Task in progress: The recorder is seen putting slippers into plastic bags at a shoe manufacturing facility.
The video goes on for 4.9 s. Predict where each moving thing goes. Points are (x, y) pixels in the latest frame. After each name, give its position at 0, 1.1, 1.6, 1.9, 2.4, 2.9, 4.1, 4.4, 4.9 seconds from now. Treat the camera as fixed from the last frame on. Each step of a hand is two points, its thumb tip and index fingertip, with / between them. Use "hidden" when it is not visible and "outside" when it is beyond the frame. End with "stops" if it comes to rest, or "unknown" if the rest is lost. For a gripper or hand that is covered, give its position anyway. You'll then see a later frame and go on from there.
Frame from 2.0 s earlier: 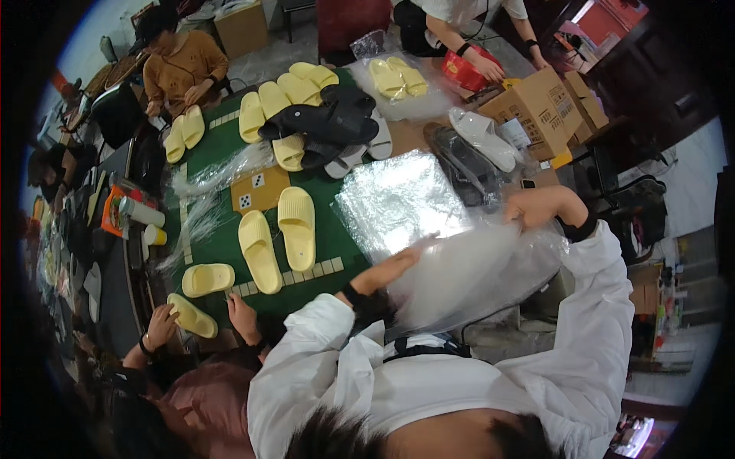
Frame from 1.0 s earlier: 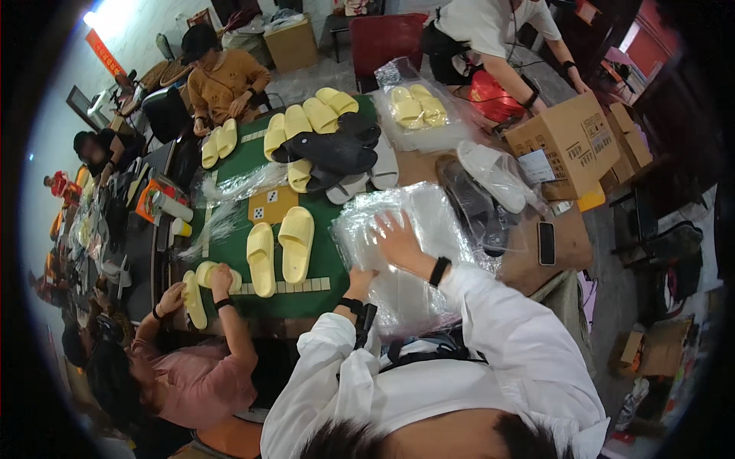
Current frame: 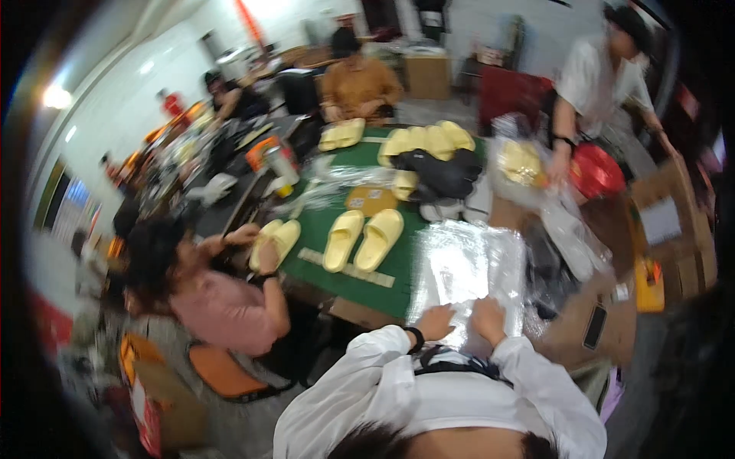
left hand: (452, 329)/(454, 312) (438, 316)/(425, 289) (438, 317)/(424, 288) (436, 318)/(424, 290) (435, 320)/(423, 291) (430, 321)/(418, 293) (229, 149)/(203, 149) (268, 128)/(253, 111) (504, 175)/(513, 157)
right hand: (479, 311)/(480, 307) (501, 302)/(520, 291) (502, 301)/(521, 292) (501, 301)/(520, 292) (502, 302)/(519, 293) (497, 303)/(515, 297) (448, 309)/(457, 292) (453, 311)/(464, 296) (454, 319)/(466, 305)

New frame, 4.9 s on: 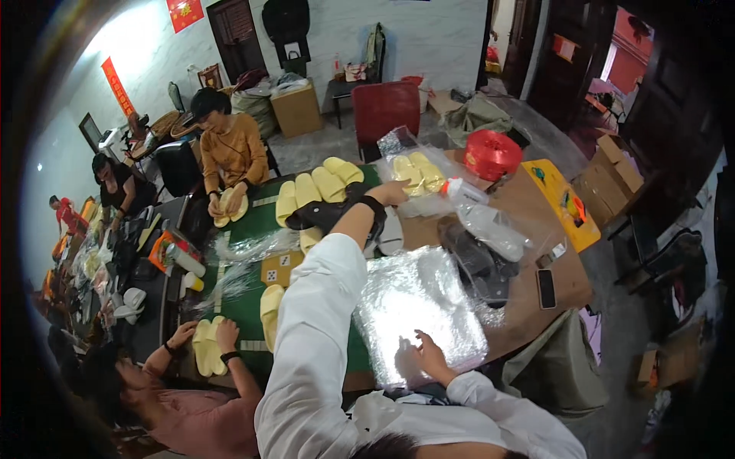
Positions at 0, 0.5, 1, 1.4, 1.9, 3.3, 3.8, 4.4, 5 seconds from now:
yellow slipper: (306, 303) (306, 303) (306, 303) (306, 303) (308, 302) (425, 300) (433, 292) (445, 319) (460, 356)
yellow slipper: (272, 314) (272, 314) (272, 314) (272, 314) (272, 314) (389, 316) (401, 310) (431, 328) (447, 364)
left hand: (408, 200)/(411, 178) (408, 234)/(413, 217) (381, 377)/(385, 358) (387, 360)/(389, 353) (311, 319)/(303, 310) (418, 313)/(413, 305) (416, 372)/(419, 359) (408, 368)/(415, 357) (408, 364)/(411, 350)
right hand: (414, 349)/(419, 331) (426, 340)/(428, 323) (417, 347)/(412, 332) (420, 346)/(413, 331) (422, 346)/(405, 328) (427, 376)/(422, 369) (409, 307)/(409, 301) (439, 317)/(433, 312) (460, 353)/(454, 351)

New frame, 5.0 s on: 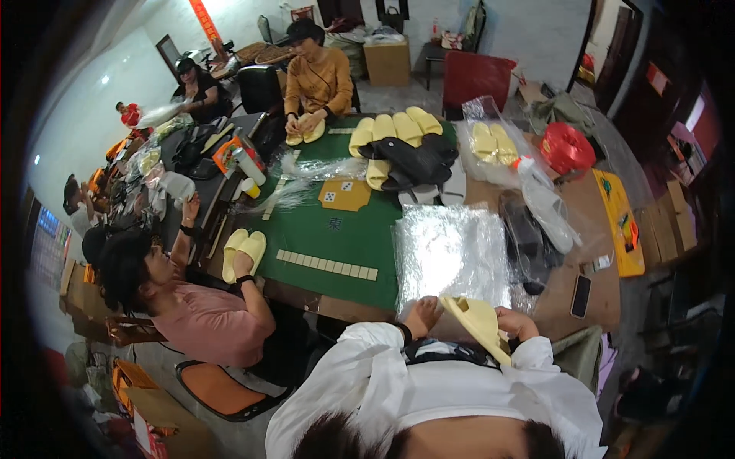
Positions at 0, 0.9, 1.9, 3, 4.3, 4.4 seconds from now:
yellow slipper: (485, 326) (490, 324) (508, 294) (496, 258) (473, 261) (473, 261)
yellow slipper: (471, 327) (468, 327) (484, 316) (461, 259) (438, 248) (438, 248)
clear plastic bag: (451, 262) (454, 259) (453, 253) (467, 268) (455, 272) (453, 276)
left hand: (432, 319)/(440, 307) (432, 298)/(440, 286) (453, 275)/(456, 267) (478, 327)/(500, 316) (436, 299)/(445, 287) (427, 308)/(437, 295)
right hand: (485, 323)/(481, 319) (497, 331)/(490, 331) (490, 308)/(488, 299) (464, 273)/(470, 263) (439, 269)/(431, 260) (429, 243)/(426, 232)

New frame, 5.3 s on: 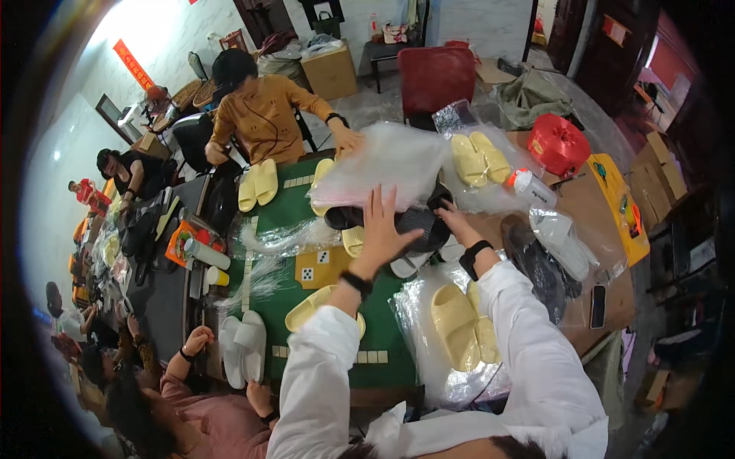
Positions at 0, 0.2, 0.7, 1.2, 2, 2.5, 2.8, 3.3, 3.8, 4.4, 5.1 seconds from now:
stack of clear plastic bags with pink edge: (381, 166) (384, 167) (386, 168) (387, 166) (383, 166) (391, 167) (390, 160) (385, 163) (376, 167) (384, 154) (465, 104)
pair of black slippers: (416, 224) (412, 229) (424, 228) (415, 228) (418, 229) (419, 232) (414, 232) (425, 224) (416, 228) (435, 232) (421, 252)
left hand: (416, 230)/(394, 187) (419, 188)/(401, 157) (438, 195)/(407, 171) (398, 192)/(391, 188) (386, 185)/(403, 164) (389, 193)/(401, 191) (389, 214)/(393, 185) (395, 185)/(403, 175) (380, 197)/(391, 184) (383, 174)/(388, 169) (440, 108)/(455, 95)
right hand: (436, 209)/(438, 202) (434, 213)/(438, 209) (434, 234)/(439, 217) (430, 235)/(434, 222) (442, 230)/(445, 219) (436, 232)/(440, 222) (429, 229)/(433, 218) (450, 229)/(454, 220) (444, 231)/(448, 219) (462, 236)/(464, 224) (464, 234)/(472, 222)

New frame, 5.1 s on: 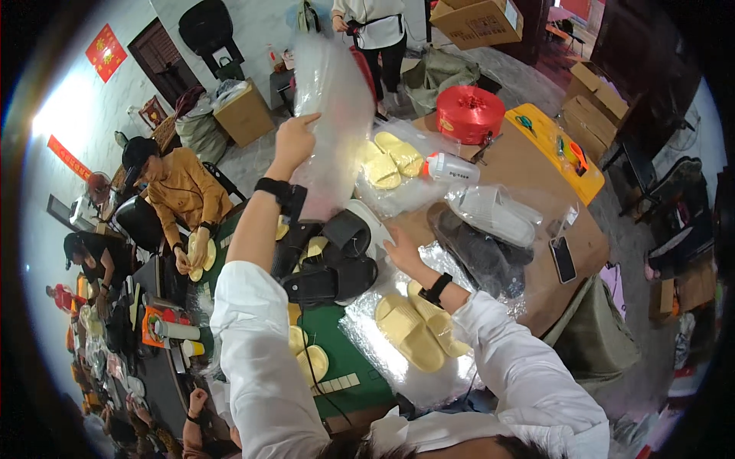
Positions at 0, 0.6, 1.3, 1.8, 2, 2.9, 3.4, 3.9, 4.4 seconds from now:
stack of clear plastic bags with pink edge: (331, 120) (358, 175) (352, 236) (349, 236) (355, 216) (355, 194) (378, 185) (388, 183) (381, 167)
left hand: (307, 135)/(319, 115) (324, 170)/(313, 149) (323, 254)/(306, 236) (340, 252)/(323, 234) (335, 220)/(316, 201) (325, 213)/(324, 206) (317, 244)/(300, 237) (341, 284)/(329, 269) (403, 359)/(402, 340)
right hand: (383, 242)/(390, 227) (421, 225)/(418, 221) (426, 228)/(393, 222) (397, 238)/(388, 237) (392, 235)/(390, 211) (379, 223)/(377, 224) (416, 229)/(411, 212) (414, 224)/(409, 207) (393, 178)/(395, 175)

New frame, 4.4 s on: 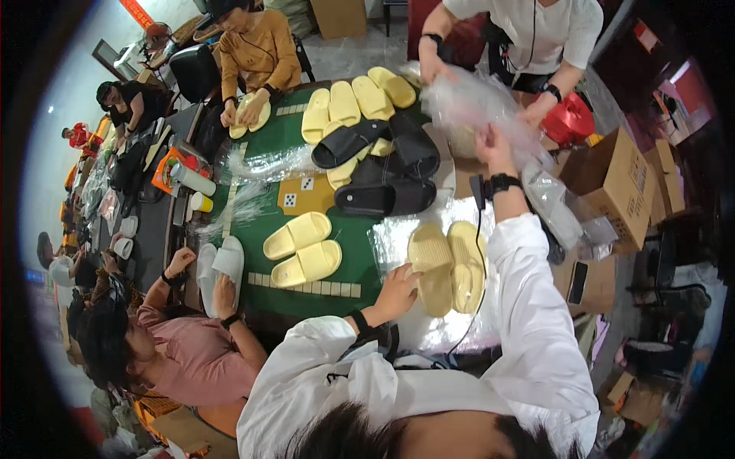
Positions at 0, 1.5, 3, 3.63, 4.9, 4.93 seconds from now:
clear plastic bag: (446, 278) (445, 272) (450, 276) (452, 264) stops
white bottle with orange cap: (533, 146) (533, 146) (533, 146) (531, 146) (561, 148) (561, 149)
left hand: (414, 292)/(422, 273) (418, 339)/(419, 330) (441, 329)/(440, 323) (419, 288)/(435, 264) (417, 286)/(429, 259) (419, 287)/(430, 259)
right hand: (484, 124)/(485, 123) (431, 317)/(435, 317) (474, 317)/(473, 319) (522, 136)/(521, 132) (550, 150)/(572, 143) (551, 151)/(573, 145)

